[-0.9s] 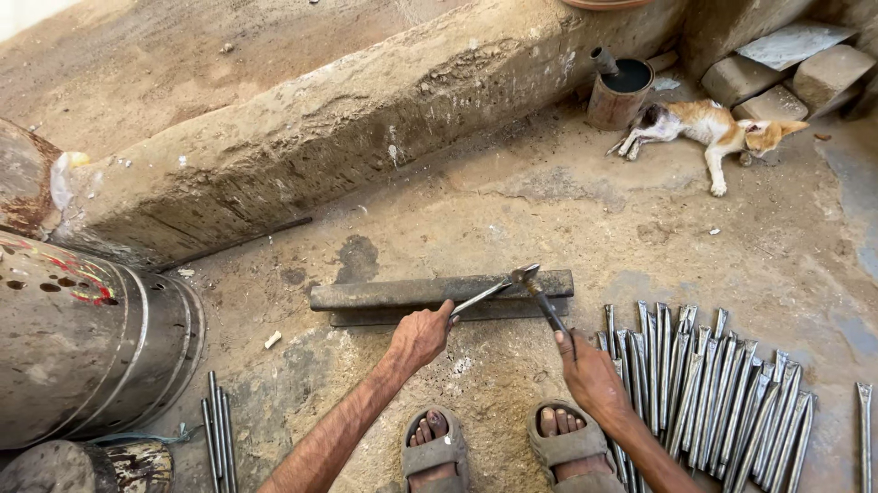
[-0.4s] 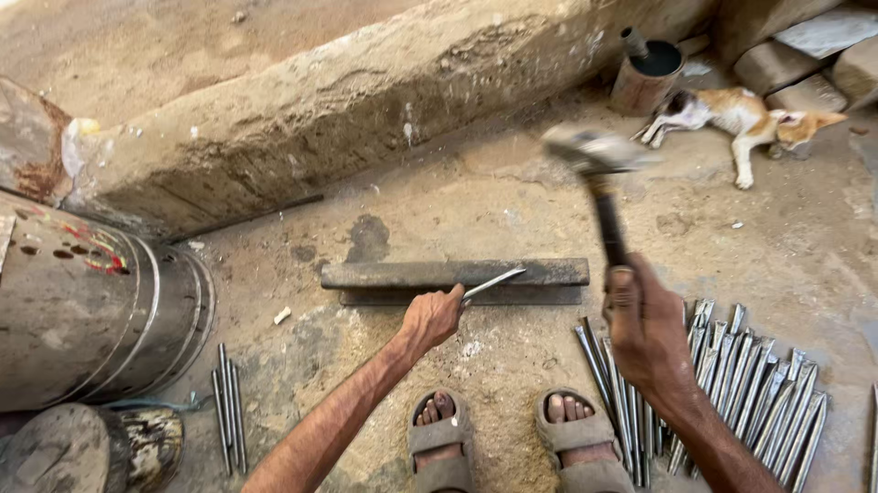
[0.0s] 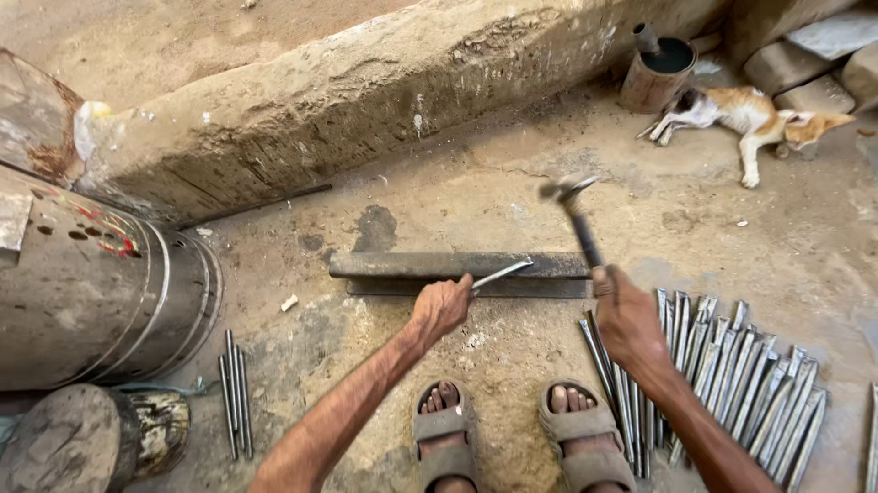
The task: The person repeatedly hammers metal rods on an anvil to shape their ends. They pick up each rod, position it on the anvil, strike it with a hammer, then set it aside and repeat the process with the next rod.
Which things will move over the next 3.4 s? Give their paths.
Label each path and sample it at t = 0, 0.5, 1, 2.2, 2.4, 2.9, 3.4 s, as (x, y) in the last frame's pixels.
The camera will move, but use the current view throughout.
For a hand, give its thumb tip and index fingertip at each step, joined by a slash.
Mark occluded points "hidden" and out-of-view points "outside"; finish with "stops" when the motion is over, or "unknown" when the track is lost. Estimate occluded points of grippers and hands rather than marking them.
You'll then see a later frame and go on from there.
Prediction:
hammer with dark handle: (580, 227) (590, 226) (565, 271) (604, 227) (560, 270) (568, 293) (576, 307)
metal rod with flattened end: (497, 277) (497, 276) (492, 315) (498, 279) (498, 278) (499, 280) (482, 339)
left hand: (473, 292)/(462, 287) (469, 294)/(460, 290) (474, 320)/(469, 317) (468, 296)/(457, 296) (467, 288)/(461, 282) (468, 300)/(460, 304) (477, 349)/(480, 350)
right hand: (602, 280)/(600, 287) (594, 287)/(594, 293) (576, 298)/(582, 311) (606, 282)/(596, 294) (577, 300)/(586, 309) (582, 324)/(590, 338) (576, 340)/(571, 335)

